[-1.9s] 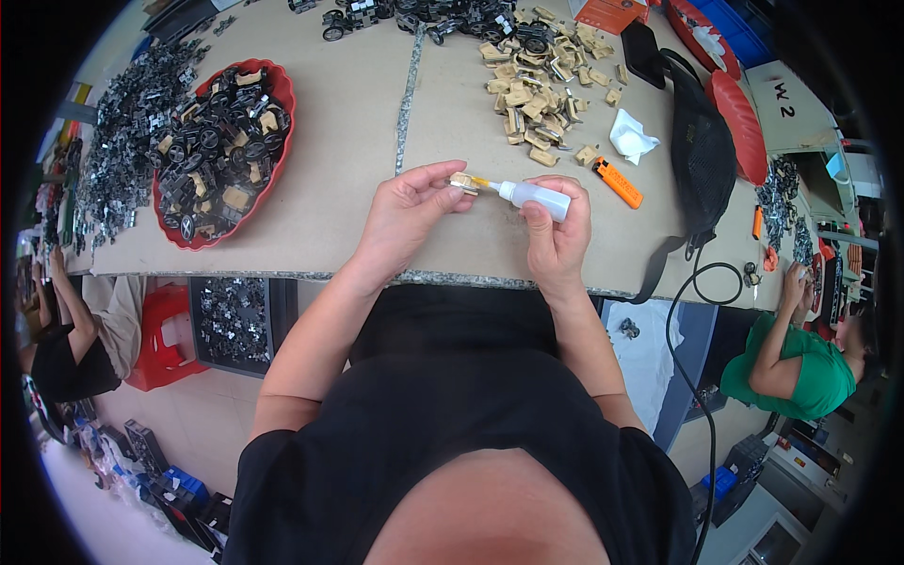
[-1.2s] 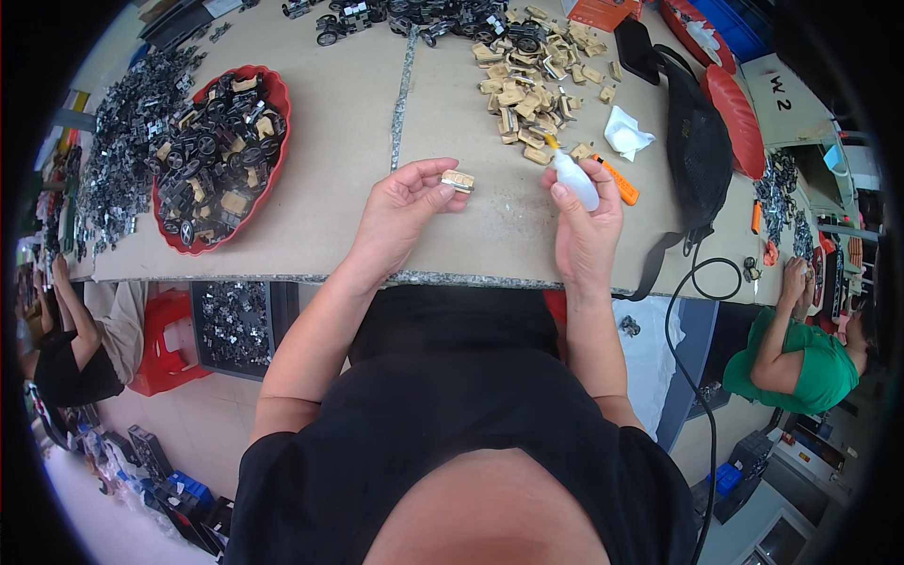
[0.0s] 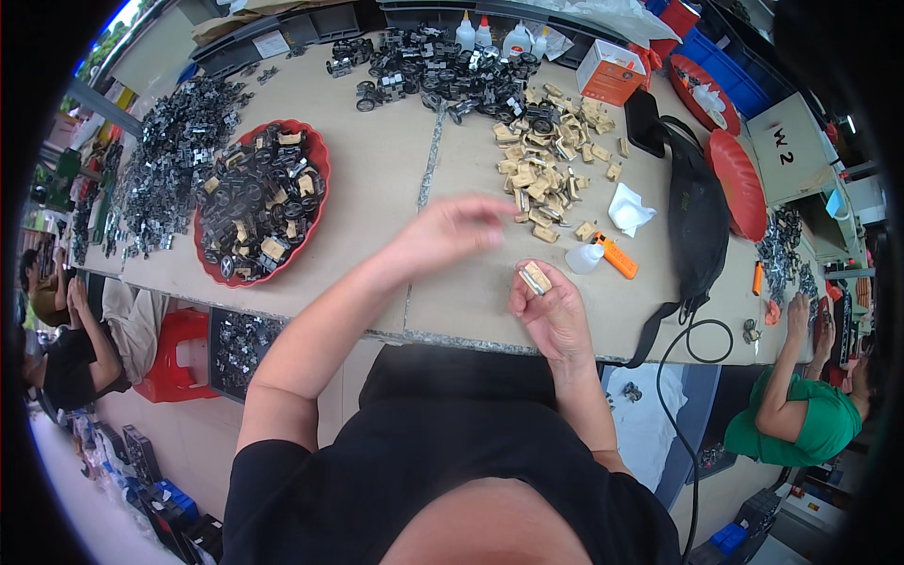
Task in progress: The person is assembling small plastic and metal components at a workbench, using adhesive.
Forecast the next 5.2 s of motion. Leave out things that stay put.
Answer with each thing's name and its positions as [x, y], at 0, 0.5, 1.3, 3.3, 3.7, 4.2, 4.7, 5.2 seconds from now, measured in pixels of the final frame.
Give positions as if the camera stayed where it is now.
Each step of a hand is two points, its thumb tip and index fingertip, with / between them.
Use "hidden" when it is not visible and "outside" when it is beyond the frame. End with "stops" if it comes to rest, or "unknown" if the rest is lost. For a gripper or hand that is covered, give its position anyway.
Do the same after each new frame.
tan plastic seat piece: [535, 277] [531, 275] [511, 271] [479, 279] [474, 280] [465, 289] [451, 298] [450, 301]
black and silver wheeled chassis: hidden [424, 91] [444, 222] [468, 283] [464, 283] [458, 294] [449, 305] [449, 307]
left hand: [499, 239]/[513, 217] [436, 94]/[419, 81] [448, 238]/[454, 202] [462, 301]/[468, 261] [454, 296]/[458, 266] [456, 305]/[461, 269] [445, 320]/[441, 290] [449, 316]/[443, 295]
right hand: [553, 294]/[519, 264] [552, 288]/[515, 266] [517, 285]/[509, 259] [487, 285]/[481, 265] [484, 287]/[476, 267] [476, 295]/[469, 273] [467, 320]/[462, 298] [465, 325]/[461, 301]

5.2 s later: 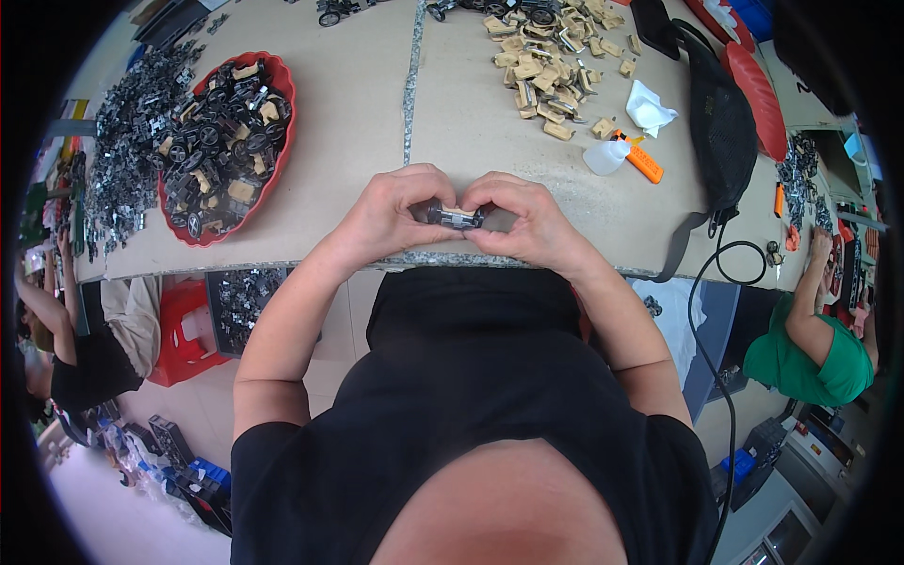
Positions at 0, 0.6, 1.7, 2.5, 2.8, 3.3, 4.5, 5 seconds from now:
tan plastic seat piece: [456, 212] [460, 214] [472, 206] [463, 202] [470, 190] [473, 203] hidden hidden
black and silver wheeled chassis: [455, 219] [458, 222] [462, 207] [460, 212] [460, 201] [461, 213] hidden [215, 92]
left hand: [457, 230]/[447, 206] [460, 233]/[447, 211] [463, 210]/[464, 187] [448, 201]/[453, 184] [458, 222]/[459, 188] [465, 225]/[461, 201] [282, 45]/[272, 24] [497, 109]/[495, 81]
right hand: [475, 238]/[468, 211] [479, 239]/[472, 211] [474, 214]/[468, 187] [470, 224]/[473, 197] [477, 218]/[479, 184] [480, 221]/[481, 196] [633, 188]/[643, 174] [593, 170]/[610, 147]

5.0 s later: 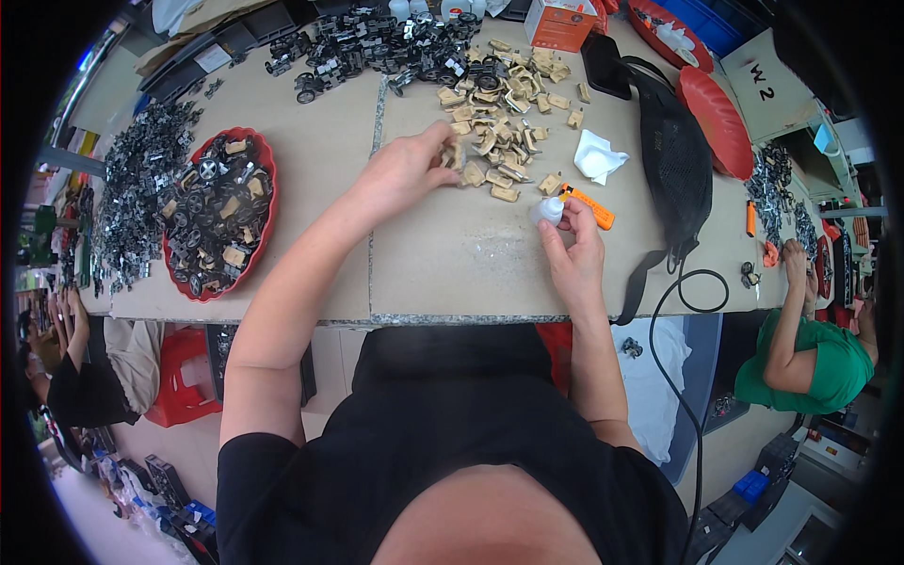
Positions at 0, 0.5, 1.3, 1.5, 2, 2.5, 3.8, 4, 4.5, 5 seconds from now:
white glue bottle with yellow nozzle: [549, 210] [552, 208] [513, 223] [500, 236] [495, 240] [495, 238] [563, 215] stops
tan plastic seat piece: [453, 155] [425, 179] [436, 231] [434, 230] [434, 232] [431, 233] [463, 231] [487, 243] [503, 225] [502, 235]
tan plastic seat piece: [473, 174] [441, 187] [434, 187] stops
left hand: [451, 177]/[449, 150] [428, 193]/[430, 159] [430, 241]/[431, 212] [426, 240]/[430, 214] [426, 243]/[431, 217] [426, 243]/[430, 219] [451, 239]/[460, 215] [470, 252]/[482, 229] [489, 232]/[503, 215] [372, 55]/[376, 46]
right hand: [543, 225]/[559, 200] [552, 215]/[550, 194] [522, 221]/[519, 203] [497, 237]/[505, 216] [485, 245]/[496, 223] [483, 245]/[496, 224] [568, 225]/[589, 210] [541, 247]/[529, 219] [526, 223]/[486, 206] [535, 234]/[489, 215]

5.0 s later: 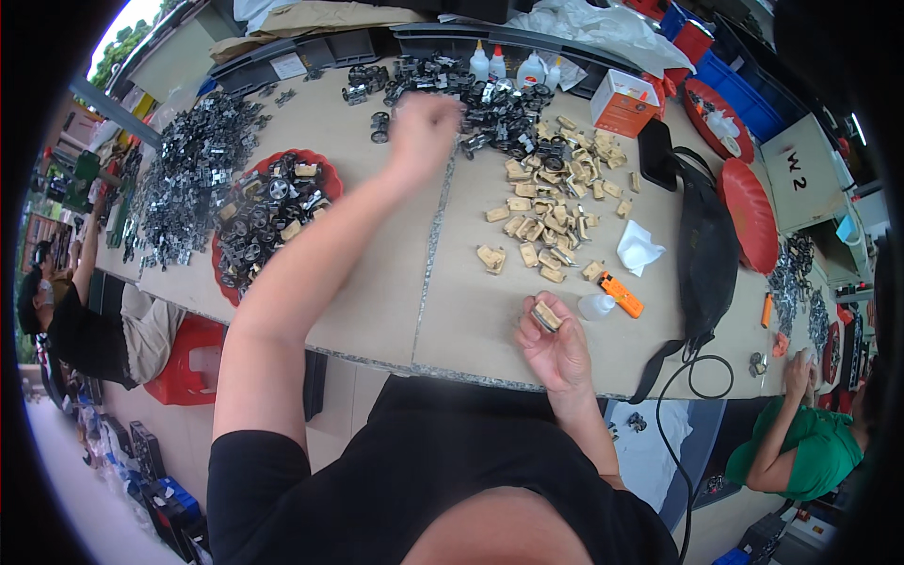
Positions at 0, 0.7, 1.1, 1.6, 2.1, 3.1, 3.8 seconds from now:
tan plastic seat piece: [545, 316] [546, 322] [546, 306] [545, 305] [532, 308] [492, 321] [489, 320]
black and silver wheeled chassis: hidden hidden [442, 209] [446, 221] [450, 231] [481, 312] [482, 311]
bunch of black wheeled chassis: [364, 83] [398, 99] [442, 159] [436, 189] stops
left hand: [450, 113]/[455, 105] [404, 80]/[408, 87] [437, 128]/[431, 131] [456, 243]/[444, 217] [456, 257]/[445, 229] [469, 338]/[472, 305] [473, 336]/[473, 304]
right hand: [575, 322]/[536, 295] [574, 326]/[534, 307] [571, 310]/[539, 293] [569, 306]/[540, 292] [550, 317]/[531, 288] [496, 337]/[498, 303] [496, 332]/[496, 303]

